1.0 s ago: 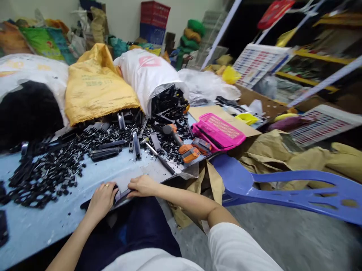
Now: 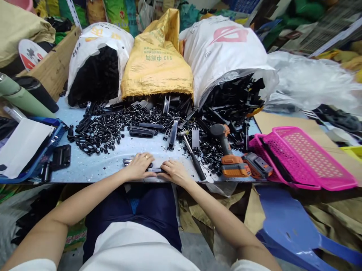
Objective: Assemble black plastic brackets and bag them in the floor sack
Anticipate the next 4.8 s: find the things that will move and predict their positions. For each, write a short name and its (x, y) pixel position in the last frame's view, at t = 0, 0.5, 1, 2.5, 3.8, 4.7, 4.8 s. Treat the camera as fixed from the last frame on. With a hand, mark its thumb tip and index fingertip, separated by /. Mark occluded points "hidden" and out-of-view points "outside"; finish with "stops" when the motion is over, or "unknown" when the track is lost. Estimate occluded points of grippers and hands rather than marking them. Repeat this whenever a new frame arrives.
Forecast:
black hinged plastic bracket: (136, 162) (143, 164) (143, 164) (140, 168) (145, 219) (133, 171) (133, 171)
long black forked plastic bar: (161, 170) (165, 170) (165, 170) (165, 170) (173, 230) (164, 167) (164, 167)
left hand: (156, 168)/(155, 158) (157, 113)/(155, 112) (134, 146)/(135, 146) (127, 168)/(131, 161) (139, 208)/(144, 212) (140, 162)/(132, 166) (140, 161)/(133, 166)
right hand: (159, 173)/(163, 168) (172, 147)/(171, 145) (176, 113)/(175, 111) (156, 162)/(160, 163) (176, 206)/(172, 209) (145, 177)/(146, 165) (146, 176)/(146, 165)

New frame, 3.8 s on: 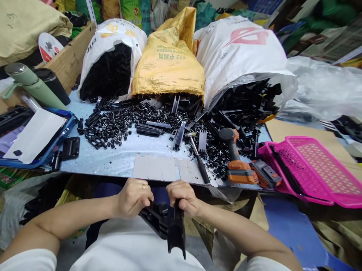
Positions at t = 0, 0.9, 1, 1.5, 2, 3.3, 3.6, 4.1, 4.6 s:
black hinged plastic bracket: (152, 215) (138, 168) (139, 168) (140, 169) (158, 216) hidden hidden hidden hidden
long black forked plastic bar: (177, 228) (170, 167) (169, 167) (163, 173) (174, 218) hidden hidden hidden hidden
black plastic channel piece: hidden hidden hidden hidden hidden (159, 159) (156, 156) (152, 159) (150, 166)
short black plastic hinge arm: hidden hidden hidden hidden hidden (136, 151) (136, 159) (144, 158) (135, 159)
left hand: (147, 203)/(149, 208) (146, 159)/(138, 163) (146, 159)/(139, 163) (145, 165)/(136, 167) (155, 230)/(166, 199) (139, 152)/(138, 144) (139, 158)/(139, 153) (145, 161)/(148, 152) (139, 161)/(140, 150)
right hand: (183, 205)/(177, 208) (150, 174)/(151, 163) (151, 174)/(152, 163) (158, 181)/(168, 170) (172, 188)/(154, 172) (157, 169)/(158, 166) (154, 155)/(152, 146) (151, 162)/(147, 148) (160, 149)/(157, 140)

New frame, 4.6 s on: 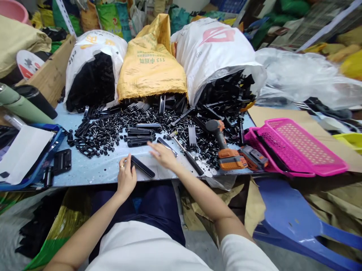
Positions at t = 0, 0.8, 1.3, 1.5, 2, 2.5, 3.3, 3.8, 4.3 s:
black plastic channel piece: (143, 166) (130, 168) (134, 167) (135, 167) (133, 166) (133, 168) (139, 165) stops
short black plastic hinge arm: (127, 162) (127, 174) stops
long black forked plastic bar: hidden (160, 150) (158, 174) (159, 172) (158, 169) (157, 169) (153, 168) stops
left hand: (133, 163)/(132, 152) (152, 162)/(150, 153) (153, 182)/(149, 161) (153, 181)/(150, 162) (152, 178)/(148, 163) (151, 175)/(147, 165) (119, 137)/(122, 136) (121, 131)/(123, 131) (121, 163)/(122, 161)
right hand: (151, 149)/(148, 141) (161, 154)/(156, 155) (158, 177)/(159, 172) (158, 176)/(160, 171) (158, 174)/(159, 169) (157, 170)/(160, 167) (160, 131)/(159, 127) (155, 145)/(156, 145) (150, 164)/(150, 165)

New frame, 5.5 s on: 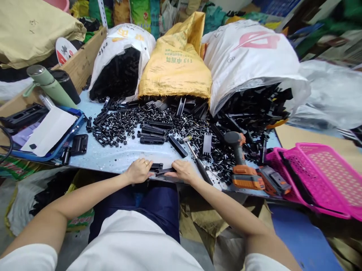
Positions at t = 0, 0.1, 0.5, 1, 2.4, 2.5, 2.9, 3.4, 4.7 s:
black plastic channel piece: (151, 166) (148, 169) (162, 212) hidden hidden hidden hidden hidden hidden
long black forked plastic bar: (170, 171) (168, 174) (184, 222) hidden hidden hidden hidden hidden hidden
black plastic channel piece: (178, 146) (178, 146) (178, 146) (175, 143) (156, 164) (158, 164) (156, 161) (149, 158) (148, 167)
left hand: (155, 173)/(152, 164) (155, 173)/(148, 171) (152, 223)/(174, 201) (157, 146)/(155, 135) (149, 157)/(152, 148) (150, 159)/(152, 149) (150, 161)/(153, 150) (145, 161)/(147, 151) (157, 150)/(159, 149)
right hand: (165, 173)/(173, 167) (168, 179)/(176, 175) (159, 186)/(149, 174) (176, 144)/(179, 144) (158, 151)/(155, 144) (156, 154)/(154, 143) (156, 160)/(156, 147) (147, 161)/(148, 148) (173, 162)/(168, 161)

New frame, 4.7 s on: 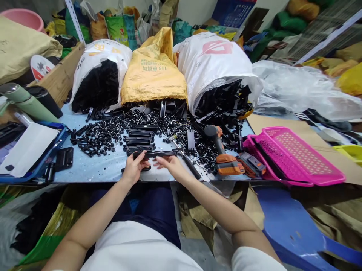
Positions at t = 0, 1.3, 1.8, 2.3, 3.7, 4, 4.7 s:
black plastic channel piece: (136, 169) (132, 169) (134, 168) (144, 164) stops
long black forked plastic bar: (157, 154) (158, 169) (154, 168) (154, 171) stops
left hand: (143, 151)/(145, 151) (148, 179)/(146, 166) (151, 177)/(149, 165) (121, 132)/(121, 132) (131, 160)/(130, 162) stops
right hand: (158, 160)/(155, 161) (154, 175)/(158, 171) (156, 172)/(159, 167) (163, 146)/(162, 144) (155, 163)/(156, 164) (156, 164)/(155, 164) (158, 173)/(154, 163)

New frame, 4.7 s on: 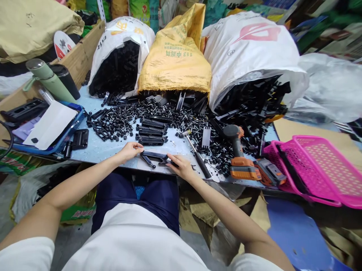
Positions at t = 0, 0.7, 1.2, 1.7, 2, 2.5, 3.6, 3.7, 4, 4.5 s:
black plastic channel piece: (154, 155) (152, 159) (157, 158) (154, 207) (153, 206) (145, 168) (147, 153) stops
long black forked plastic bar: (170, 164) (170, 164) (174, 167) (180, 216) (175, 214) (174, 169) (164, 160) stops
small hammer with black handle: (197, 154) (197, 154) (197, 154) (197, 154) (197, 154) (197, 154) (197, 154) (197, 154) (196, 152) (181, 160)
left hand: (145, 150)/(144, 150) (151, 164)/(149, 166) (158, 166)/(159, 155) (154, 200)/(148, 194) (151, 185)/(149, 192) (148, 160)/(139, 164) (150, 151)/(144, 152) (149, 152)/(144, 152) (143, 158)/(148, 151) (142, 158)/(148, 152)
right hand: (168, 165)/(166, 156) (144, 159)/(141, 150) (169, 168)/(177, 161) (190, 222)/(188, 203) (180, 193)/(174, 197) (152, 174)/(155, 162) (164, 161)/(168, 157) (174, 157)/(178, 153) (197, 156)/(199, 155) (181, 167)/(181, 174)

